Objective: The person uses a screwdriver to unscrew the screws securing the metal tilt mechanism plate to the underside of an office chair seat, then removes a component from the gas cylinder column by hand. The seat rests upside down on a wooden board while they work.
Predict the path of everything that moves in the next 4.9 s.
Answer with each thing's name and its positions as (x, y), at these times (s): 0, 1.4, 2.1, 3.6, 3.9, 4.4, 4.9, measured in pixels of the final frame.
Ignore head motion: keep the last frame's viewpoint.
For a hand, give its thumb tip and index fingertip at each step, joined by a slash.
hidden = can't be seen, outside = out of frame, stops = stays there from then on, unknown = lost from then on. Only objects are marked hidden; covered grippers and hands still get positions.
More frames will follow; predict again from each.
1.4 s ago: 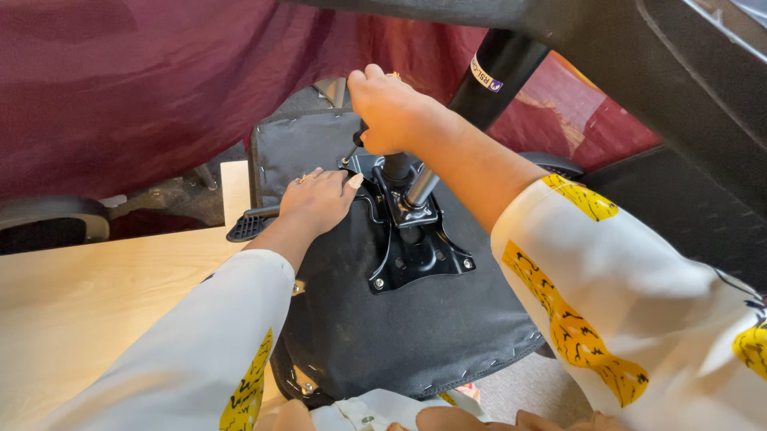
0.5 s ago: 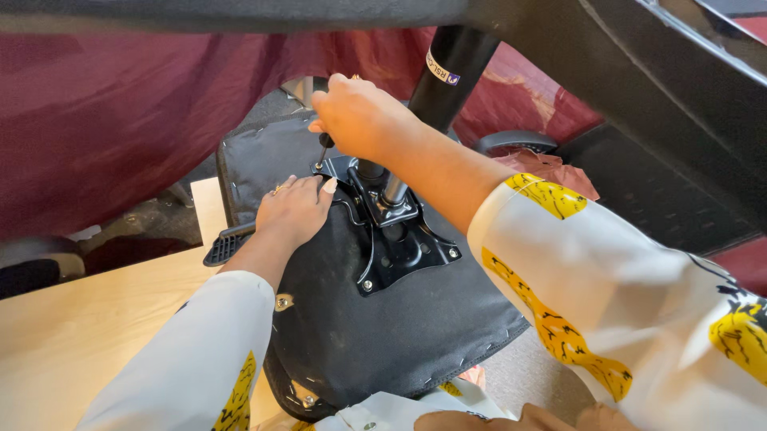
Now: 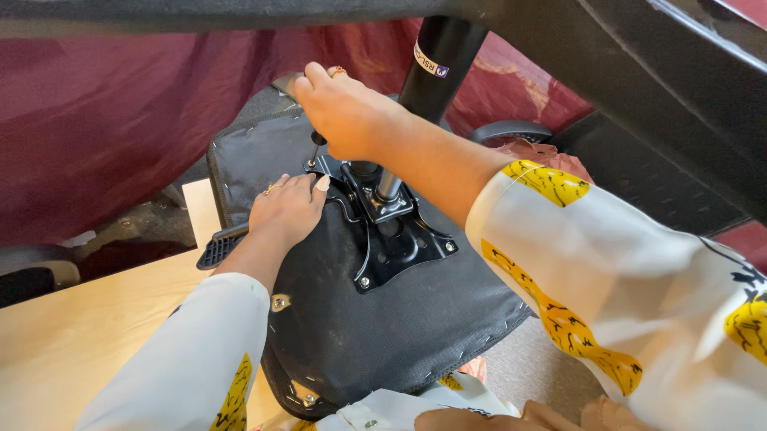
right hand: (336, 137)/(316, 100) (313, 138)/(310, 108) (315, 133)/(318, 112) (306, 117)/(330, 115) (317, 120)/(315, 94) (327, 126)/(313, 100) (319, 126)/(320, 82)

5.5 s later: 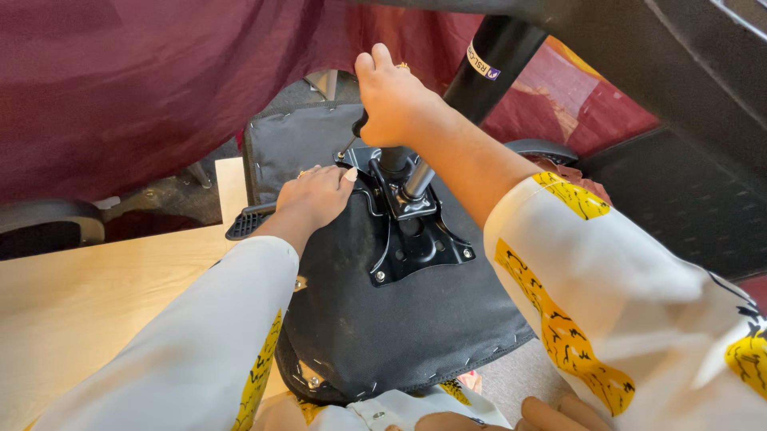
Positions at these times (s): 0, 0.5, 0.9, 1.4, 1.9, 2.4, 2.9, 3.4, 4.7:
left hand: (351, 172)/(343, 177) (362, 184)/(349, 169) (362, 186)/(349, 171) stops
right hand: (368, 124)/(368, 76) (357, 103)/(380, 103) (381, 130)/(371, 86) (372, 136)/(371, 88) (349, 113)/(373, 108) (352, 118)/(362, 98) (371, 124)/(366, 100) (350, 118)/(361, 94) (345, 115)/(359, 88)

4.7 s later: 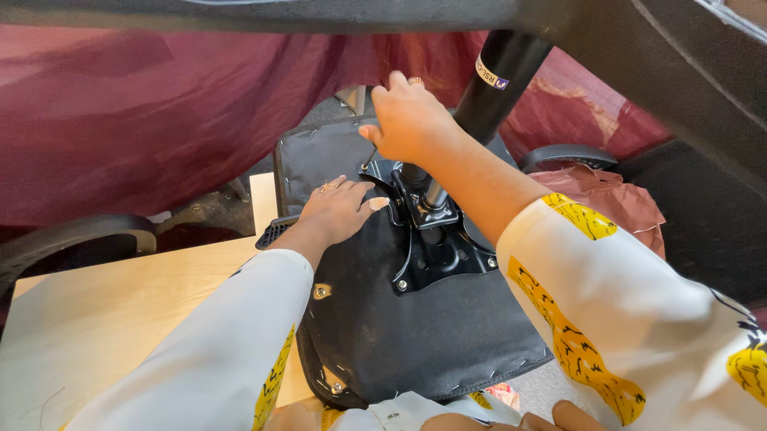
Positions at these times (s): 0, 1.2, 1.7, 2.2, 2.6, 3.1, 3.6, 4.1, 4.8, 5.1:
right hand: (370, 131)/(383, 103) (379, 135)/(394, 128) (377, 140)/(380, 115) (381, 138)/(378, 97) (361, 135)/(388, 114) (380, 136)/(389, 114) (389, 139)/(377, 100) (372, 133)/(366, 97) (366, 123)/(385, 112) (364, 128)/(372, 103)

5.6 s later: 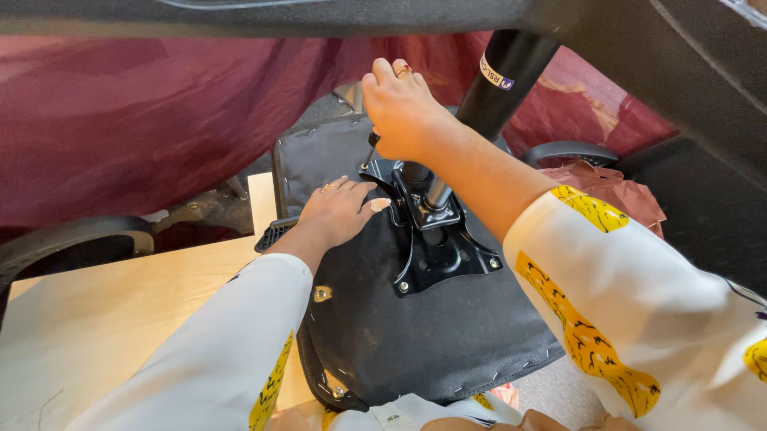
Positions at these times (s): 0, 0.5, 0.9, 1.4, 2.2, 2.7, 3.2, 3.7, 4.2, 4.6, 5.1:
right hand: (382, 135)/(382, 103) (374, 120)/(390, 108) (364, 126)/(387, 110) (374, 137)/(378, 109) (360, 119)/(386, 114) (381, 142)/(391, 119) (383, 148)/(386, 119) (377, 141)/(384, 103) (365, 131)/(391, 136) (375, 146)/(380, 119) (383, 155)/(375, 120)

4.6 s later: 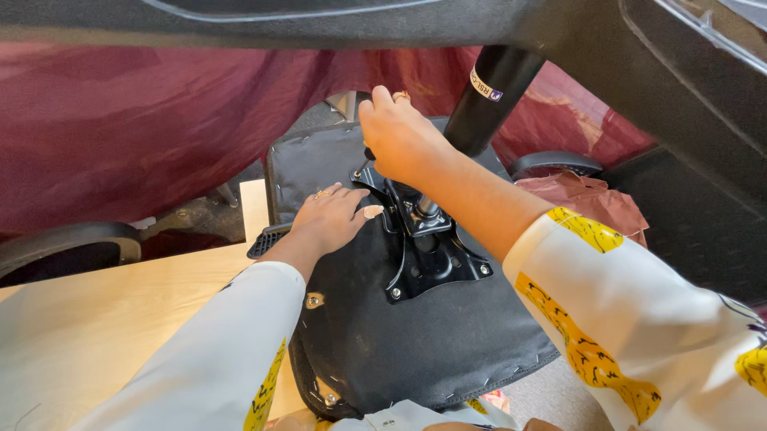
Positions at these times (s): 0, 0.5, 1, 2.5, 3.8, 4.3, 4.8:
black-handled screwdriver: (369, 152) (369, 151) (364, 152) (368, 145) (364, 140) (380, 143) (404, 159)
left hand: (376, 209)/(364, 189) (376, 208)/(364, 190) (376, 208)/(364, 190) (372, 207)/(362, 188) (371, 205)/(360, 187) (386, 231)/(369, 188) (412, 304)/(423, 269)
right hand: (370, 151)/(375, 125) (378, 160)/(370, 126) (356, 143)/(367, 124) (358, 131)/(377, 116) (369, 141)/(366, 116) (380, 108)/(402, 111) (394, 166)/(416, 142)

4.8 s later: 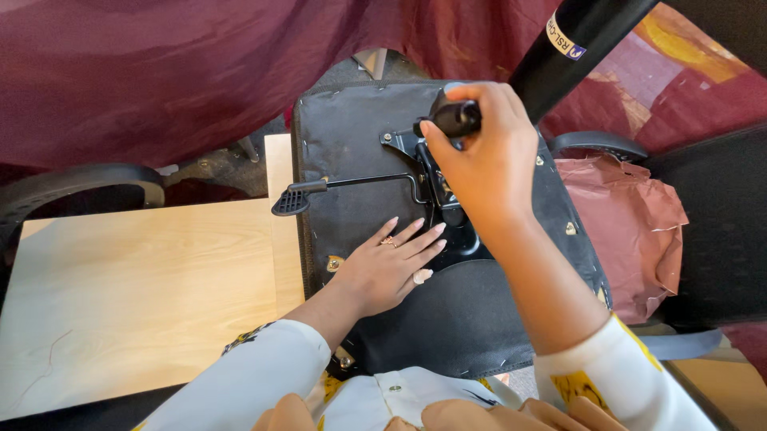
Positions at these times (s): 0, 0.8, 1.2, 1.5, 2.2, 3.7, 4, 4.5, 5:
black-handled screwdriver: (441, 122) (526, 223) (496, 233) (481, 230) (505, 245) (492, 223) (476, 255) (494, 210) (470, 257)
left hand: (426, 278)/(441, 244) (425, 284)/(427, 270) (422, 278)/(423, 266) (422, 267)/(428, 246) (568, 254)/(547, 260) (553, 199)/(516, 238) (550, 196)/(506, 237) (566, 193)/(525, 220) (534, 189)/(486, 237)
right hand: (429, 129)/(456, 104) (537, 205)/(551, 188) (499, 222)/(514, 199) (469, 226)/(491, 203) (420, 262)/(420, 236) (447, 268)/(451, 255) (439, 260)/(451, 250) (443, 260)/(445, 245) (440, 267)/(439, 256)

